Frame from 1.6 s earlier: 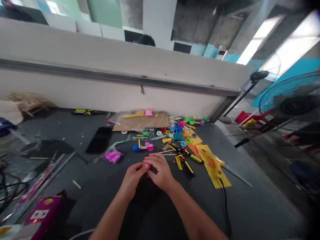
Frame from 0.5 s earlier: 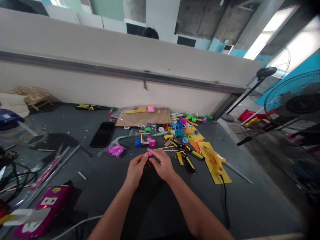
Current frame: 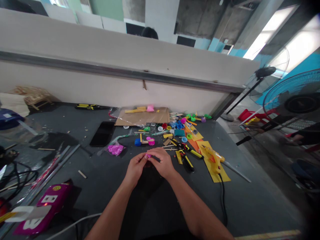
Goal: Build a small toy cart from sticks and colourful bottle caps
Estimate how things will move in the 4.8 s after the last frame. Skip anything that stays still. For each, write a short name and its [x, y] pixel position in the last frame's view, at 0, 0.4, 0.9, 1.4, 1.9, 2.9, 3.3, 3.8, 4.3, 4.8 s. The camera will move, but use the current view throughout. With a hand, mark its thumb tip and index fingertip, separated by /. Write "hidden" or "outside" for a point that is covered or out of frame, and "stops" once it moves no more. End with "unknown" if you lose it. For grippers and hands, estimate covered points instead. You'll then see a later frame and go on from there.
small lump of pink clay: [149, 156] [167, 138] [173, 145] [154, 136] [155, 138] [153, 140] [156, 139] [162, 137] [160, 136] [161, 134]
left hand: [150, 156]/[152, 154] [144, 149]/[144, 152] [165, 146]/[168, 143] [144, 138]/[146, 136] [155, 134]/[156, 138] [154, 138]/[155, 142] [155, 138]/[158, 140] [161, 135]/[163, 138] [159, 133]/[161, 137] [160, 134]/[161, 136]
right hand: [149, 159]/[146, 155] [170, 135]/[167, 137] [174, 146]/[173, 141] [155, 136]/[154, 132] [153, 141]/[153, 133] [152, 145]/[150, 137] [153, 143]/[155, 136] [158, 136]/[157, 135] [157, 137]/[155, 132] [158, 137]/[158, 131]

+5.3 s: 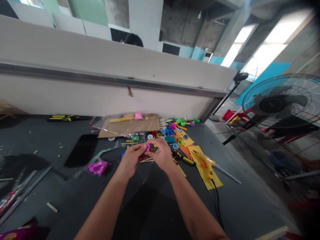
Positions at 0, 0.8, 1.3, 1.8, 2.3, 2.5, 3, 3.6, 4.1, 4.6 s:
left hand: [148, 146]/[149, 148] [148, 147]/[149, 150] [149, 148]/[151, 150] [146, 148]/[150, 150] [147, 149]/[150, 153] [148, 150]/[149, 156] [147, 149]/[149, 153] [131, 152]/[136, 149] [127, 177]/[137, 164] [122, 176]/[136, 166]
right hand: [146, 151]/[147, 143] [146, 152]/[146, 149] [146, 151]/[144, 147] [145, 154]/[143, 146] [145, 158]/[145, 149] [144, 158]/[144, 148] [145, 157]/[144, 148] [148, 154]/[144, 150] [126, 209]/[136, 171] [113, 220]/[125, 176]

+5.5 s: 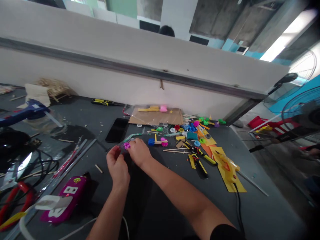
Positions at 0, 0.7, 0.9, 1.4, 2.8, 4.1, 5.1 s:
small lump of pink clay: hidden hidden hidden [153, 154] hidden [172, 158] [170, 159]
clear bag of pink clay: [128, 145] [139, 152] [140, 151] [139, 152] [139, 144] stops
left hand: [123, 154]/[118, 147] [138, 153]/[140, 146] [138, 154]/[139, 147] [138, 153]/[139, 147] [167, 158]/[174, 150] [169, 154]/[173, 157] [170, 157]/[171, 162]
right hand: [128, 147]/[130, 145] [143, 148]/[140, 150] [140, 151]/[139, 150] [153, 154]/[153, 152] [154, 188]/[160, 155] [169, 160]/[170, 155] [170, 163]/[168, 152]

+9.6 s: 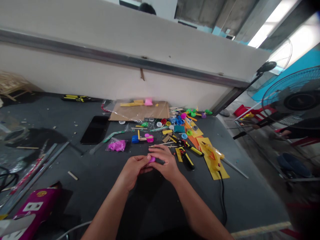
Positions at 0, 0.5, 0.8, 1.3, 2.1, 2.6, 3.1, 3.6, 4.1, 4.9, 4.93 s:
left hand: [151, 156]/[154, 159] [152, 156]/[155, 159] [152, 156]/[154, 159] [154, 157]/[156, 159] [156, 161]/[158, 163] [153, 158]/[156, 160] [153, 156]/[155, 157] [152, 154]/[153, 155] [152, 155]/[155, 158] [154, 158]/[154, 160] [154, 158]/[154, 161]
right hand: [149, 163]/[148, 155] [150, 163]/[148, 156] [149, 165]/[147, 156] [149, 164]/[147, 156] [148, 168]/[146, 158] [150, 167]/[148, 155] [155, 155]/[151, 152] [155, 160]/[149, 148] [152, 161]/[149, 152] [151, 162]/[150, 156] [151, 161]/[150, 157]

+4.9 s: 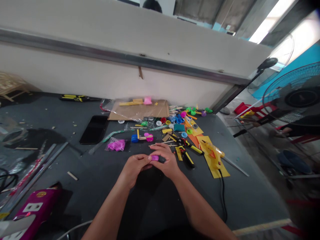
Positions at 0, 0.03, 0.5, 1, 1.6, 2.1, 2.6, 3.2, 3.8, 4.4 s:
small lump of pink clay: [154, 158] [154, 158] [154, 157] [152, 157] [151, 158] [150, 157] [151, 153] stops
left hand: [153, 157]/[153, 160] [153, 157]/[153, 160] [154, 156]/[155, 158] [152, 155]/[154, 158] [151, 154]/[152, 158] [150, 153]/[153, 157] [151, 154]/[152, 154] [150, 153]/[149, 151] [148, 151]/[148, 152] [150, 153]/[151, 154]
right hand: [150, 161]/[150, 155] [151, 161]/[150, 156] [150, 160]/[149, 152] [149, 160]/[148, 153] [148, 161]/[148, 153] [148, 161]/[147, 153] [151, 155]/[151, 150] [152, 153]/[152, 151] [147, 159]/[149, 151] [151, 157]/[149, 150]

